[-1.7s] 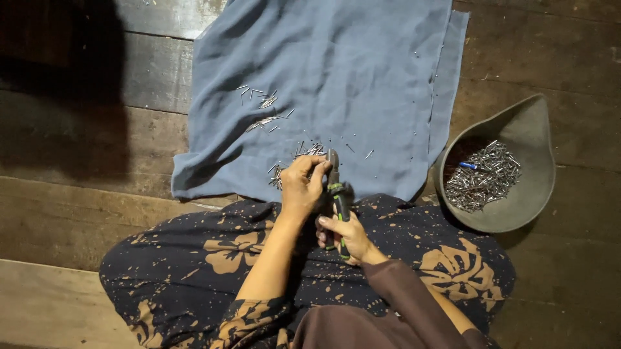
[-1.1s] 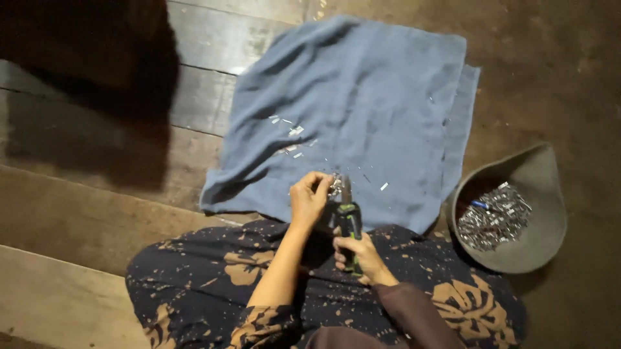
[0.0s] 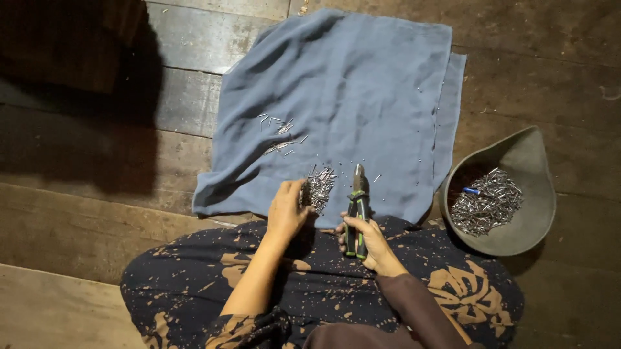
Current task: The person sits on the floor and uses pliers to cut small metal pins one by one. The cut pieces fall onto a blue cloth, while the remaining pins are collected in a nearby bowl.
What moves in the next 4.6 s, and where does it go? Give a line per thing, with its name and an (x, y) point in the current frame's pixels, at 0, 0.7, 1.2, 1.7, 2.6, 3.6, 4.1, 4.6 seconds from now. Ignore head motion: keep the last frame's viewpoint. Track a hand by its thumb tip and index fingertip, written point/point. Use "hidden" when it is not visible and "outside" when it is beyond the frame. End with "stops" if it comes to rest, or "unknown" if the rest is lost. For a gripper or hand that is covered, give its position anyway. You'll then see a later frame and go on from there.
left hand: (311, 209)/(305, 182) (308, 185)/(299, 161) (306, 192)/(297, 177) (315, 205)/(305, 186) (312, 201)/(309, 188) (312, 199)/(309, 187) (303, 199)/(310, 190) (300, 195)/(300, 188)

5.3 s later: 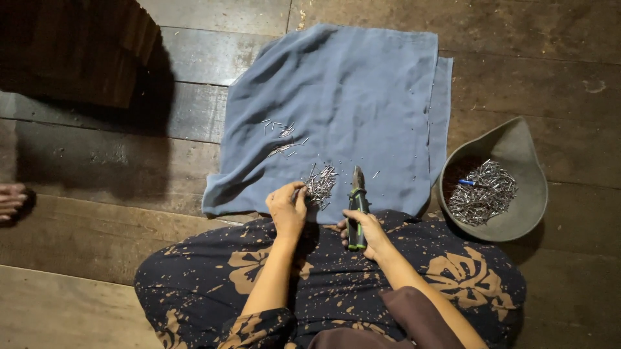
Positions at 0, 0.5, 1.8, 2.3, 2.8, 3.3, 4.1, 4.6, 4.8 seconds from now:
green and black cutting pliers: (357, 206) (357, 205) (334, 213) (335, 211) stops
small metal pin: (305, 186) (305, 184) (309, 180) (315, 182) (322, 180) stops
left hand: (304, 189)/(304, 187) (304, 187)/(303, 180) (304, 181)/(300, 178) (316, 184)/(309, 183) (323, 185)/(316, 174) (319, 181)/(318, 176) stops
right hand: (343, 212)/(343, 219) (342, 211)/(344, 218) (335, 225)/(333, 208) (341, 215)/(333, 210) (347, 209)/(338, 216) (343, 211)/(332, 221) (341, 210)/(333, 218) (347, 204)/(334, 224) (345, 203)/(333, 223)

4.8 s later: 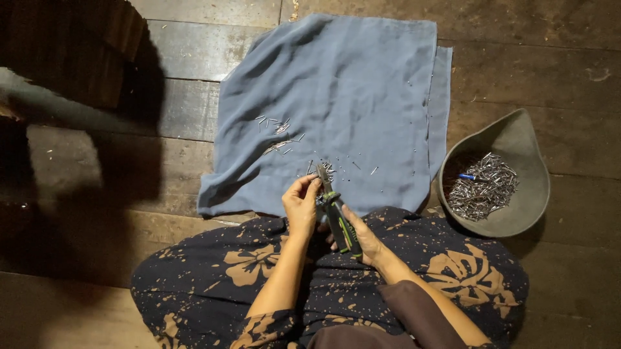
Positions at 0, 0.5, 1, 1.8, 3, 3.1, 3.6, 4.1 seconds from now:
green and black cutting pliers: (335, 207) (336, 209) (339, 207) (340, 206) (347, 207) (347, 207) (358, 184) (367, 183)
small metal pin: (319, 176) (324, 180) (328, 176) (329, 174) (340, 173) (338, 174) (270, 144) hidden
left hand: (319, 180)/(317, 175) (324, 180)/(321, 178) (329, 177)/(326, 176) (325, 174)/(327, 176) (339, 172)/(338, 176) (336, 172)/(336, 176) (269, 145)/(263, 144) (100, 269)/(94, 264)
right hand: (341, 202)/(330, 223) (343, 207)/(345, 224) (339, 206)/(335, 222) (343, 208)/(344, 220) (330, 219)/(333, 225) (328, 224)/(332, 227) (354, 204)/(372, 189) (355, 204)/(380, 185)

